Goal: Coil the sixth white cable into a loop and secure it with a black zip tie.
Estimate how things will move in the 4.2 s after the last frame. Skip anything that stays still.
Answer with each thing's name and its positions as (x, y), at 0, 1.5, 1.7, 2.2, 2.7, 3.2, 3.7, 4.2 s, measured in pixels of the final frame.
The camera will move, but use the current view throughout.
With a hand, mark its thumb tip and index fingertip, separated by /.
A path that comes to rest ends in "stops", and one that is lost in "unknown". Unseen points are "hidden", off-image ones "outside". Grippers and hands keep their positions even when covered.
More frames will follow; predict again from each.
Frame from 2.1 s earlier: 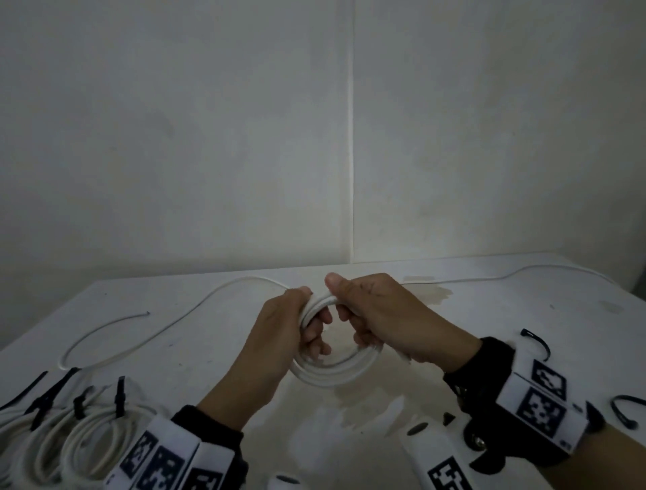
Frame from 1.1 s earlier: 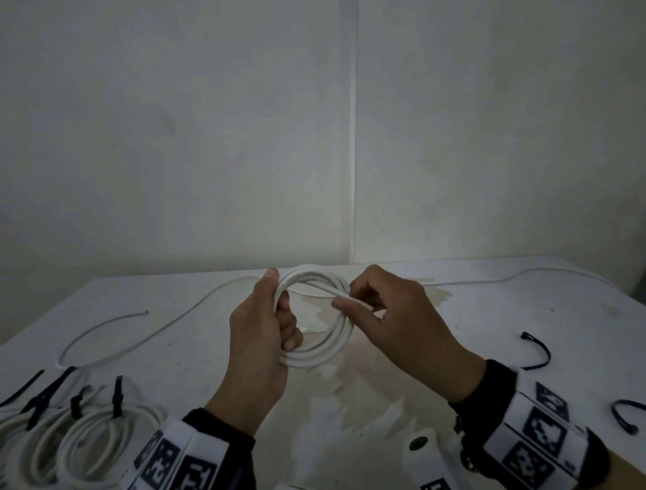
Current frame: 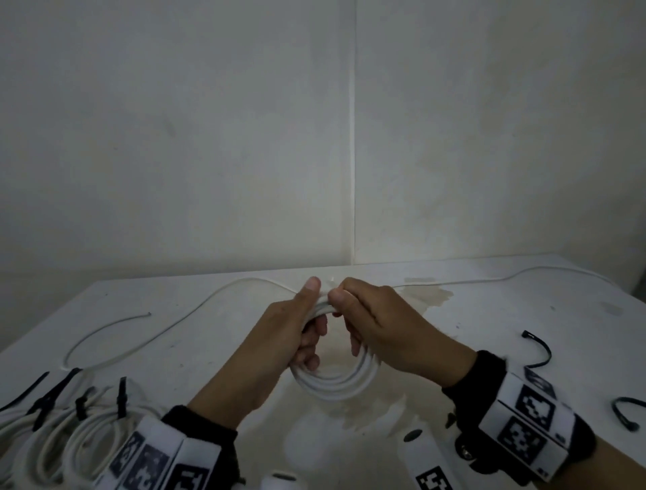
coiled white cable: (335, 354) (453, 353) (470, 362) (467, 355) (400, 338) (319, 302) (319, 304) (324, 306)
black zip tie: (625, 406) (625, 406) (625, 406) (635, 405) (484, 339) (337, 304) (330, 308) (327, 299)
left hand: (318, 275)/(325, 331) (420, 300)/(430, 340) (437, 308)/(446, 348) (433, 305)/(446, 342) (367, 293)/(380, 326) (284, 267)/(300, 300) (293, 278)/(306, 309) (297, 271)/(320, 270)
right hand: (332, 288)/(339, 316) (493, 309)/(466, 325) (564, 355)/(559, 357) outside (503, 352)/(509, 355) (335, 306)/(338, 302) (332, 314)/(340, 309) (325, 304)/(339, 301)

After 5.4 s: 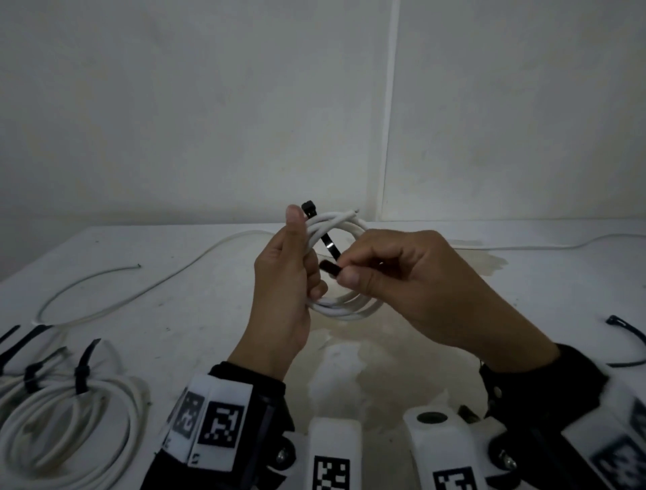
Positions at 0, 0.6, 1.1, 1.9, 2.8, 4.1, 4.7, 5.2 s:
coiled white cable: (343, 265) (357, 281) (364, 289) (357, 287) (394, 324) (391, 302) (364, 257) (377, 260)
black zip tie: (332, 249) (351, 242) (365, 260) (354, 247) (406, 282) (382, 214) (304, 188) (336, 190)
left hand: (292, 204)/(328, 224) (325, 211)/(353, 238) (341, 221)/(362, 247) (344, 220)/(355, 240) (409, 254)/(415, 271) (375, 228)/(396, 261) (290, 198)/(345, 230) (322, 213)/(359, 231)
right hand: (332, 272)/(328, 279) (350, 243)/(355, 267) (352, 238)/(353, 260) (344, 243)/(343, 256) (391, 207)/(389, 229) (407, 195)/(396, 202) (391, 211)/(359, 241) (423, 189)/(383, 235)

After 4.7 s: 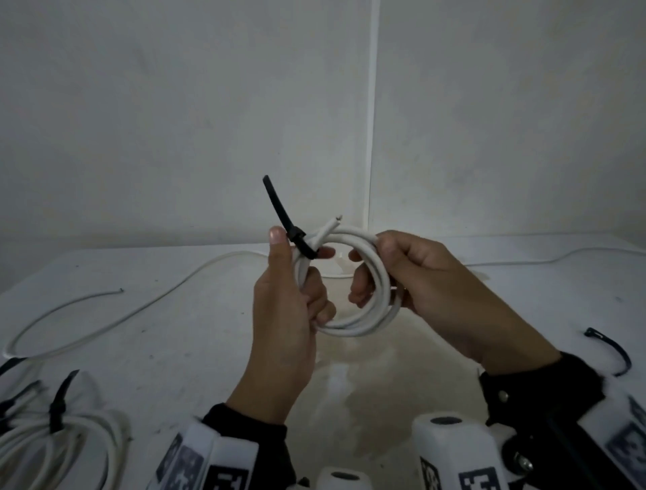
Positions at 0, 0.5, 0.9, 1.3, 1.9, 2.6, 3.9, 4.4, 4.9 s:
coiled white cable: (349, 281) (362, 283) (382, 269) (355, 272) (359, 285) (349, 296) (220, 462) (232, 449) (251, 417)
black zip tie: (288, 221) (315, 222) (342, 202) (321, 195) (333, 200) (319, 211) (201, 343) (214, 334) (217, 313)
left hand: (276, 224)/(330, 254) (308, 238)/(344, 255) (329, 245)/(377, 263) (303, 223)/(343, 262) (319, 229)/(355, 259) (309, 230)/(335, 265) (152, 404)/(193, 402) (162, 412)/(206, 391) (179, 383)/(215, 381)
right hand: (374, 235)/(345, 265) (404, 214)/(367, 259) (430, 204)/(392, 247) (392, 209)/(361, 264) (362, 236)/(343, 250) (360, 252)/(334, 209) (247, 394)/(188, 381) (248, 401)/(204, 399) (263, 367)/(227, 354)

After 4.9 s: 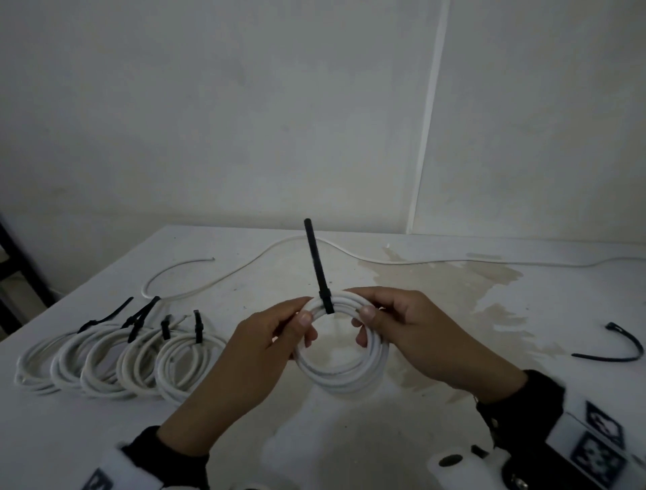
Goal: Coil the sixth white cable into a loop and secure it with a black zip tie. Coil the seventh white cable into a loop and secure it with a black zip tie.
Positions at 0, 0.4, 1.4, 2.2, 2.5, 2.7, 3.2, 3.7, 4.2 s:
coiled white cable: (340, 340) (306, 354) (227, 374) stops
black zip tie: (320, 271) (290, 284) (240, 318) stops
long white cable: (363, 259) (363, 259) (363, 259) (363, 259) (329, 235) (329, 203) (366, 114) (415, 98) (409, 102)
left hand: (305, 307)/(329, 308) (273, 317)/(285, 334) (228, 255)/(229, 257) (207, 286)/(206, 280) unknown
right hand: (356, 305)/(336, 293) (325, 322)/(320, 290) (336, 302)/(347, 280) (328, 268)/(337, 250) (351, 262)/(350, 255) (362, 259)/(358, 253) (350, 157)/(376, 109) (452, 119)/(442, 134) (469, 166)/(462, 142)

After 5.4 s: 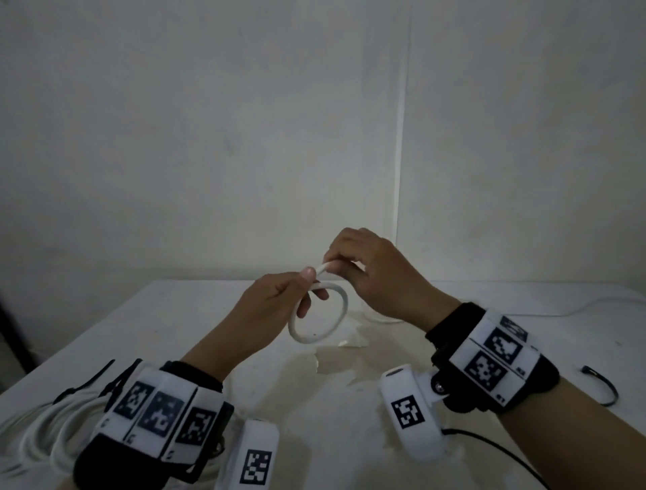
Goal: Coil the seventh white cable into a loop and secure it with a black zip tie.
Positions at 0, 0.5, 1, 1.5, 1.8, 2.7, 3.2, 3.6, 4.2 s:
long white cable: (320, 308) (307, 293) (340, 289) (346, 296) (348, 304) (366, 316) (365, 299) (376, 311) (364, 301)
left hand: (313, 255)/(329, 299) (299, 257)/(318, 286) (293, 262)/(310, 272) (316, 282)/(343, 291) (342, 293)/(341, 311) (351, 296)/(348, 314) (347, 278)/(344, 292) (358, 295)/(344, 317) (333, 274)/(349, 297)
right hand: (321, 260)/(324, 267) (328, 257)/(325, 271) (351, 252)/(349, 273) (360, 260)/(353, 275) (362, 268)/(357, 287) (385, 284)/(372, 297) (387, 273)/(373, 285) (394, 275)/(381, 292) (383, 267)/(369, 279)

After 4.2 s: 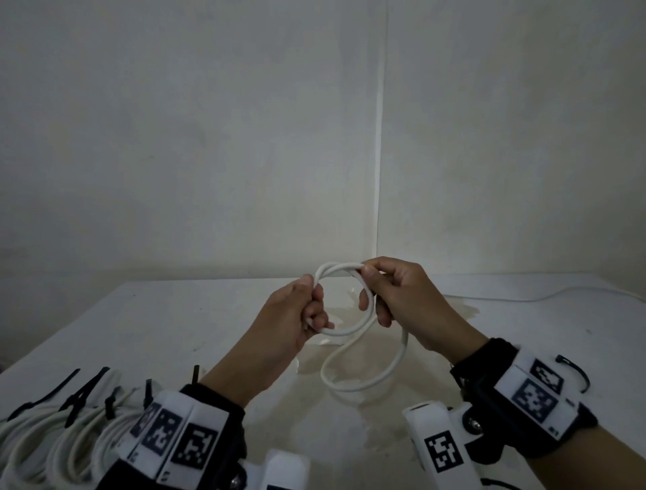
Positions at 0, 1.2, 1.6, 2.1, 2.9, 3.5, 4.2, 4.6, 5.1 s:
long white cable: (341, 300) (229, 260) (261, 298) (302, 307) (313, 289) (261, 275) (262, 268) (308, 277) (327, 329)
left hand: (309, 273)/(326, 297) (203, 237)/(208, 266) (251, 261)/(258, 290) (286, 296)/(288, 312) (281, 251)/(287, 282) (227, 244)/(235, 267) (238, 242)/(255, 265) (298, 266)/(315, 291) (311, 283)/(321, 322)
right hand: (361, 264)/(347, 277) (310, 329)/(308, 327) (283, 337)/(270, 337) (307, 262)/(305, 269) (324, 256)/(313, 271) (346, 281)/(330, 269) (307, 324)/(304, 324) (298, 309)/(307, 312) (332, 274)/(330, 278)

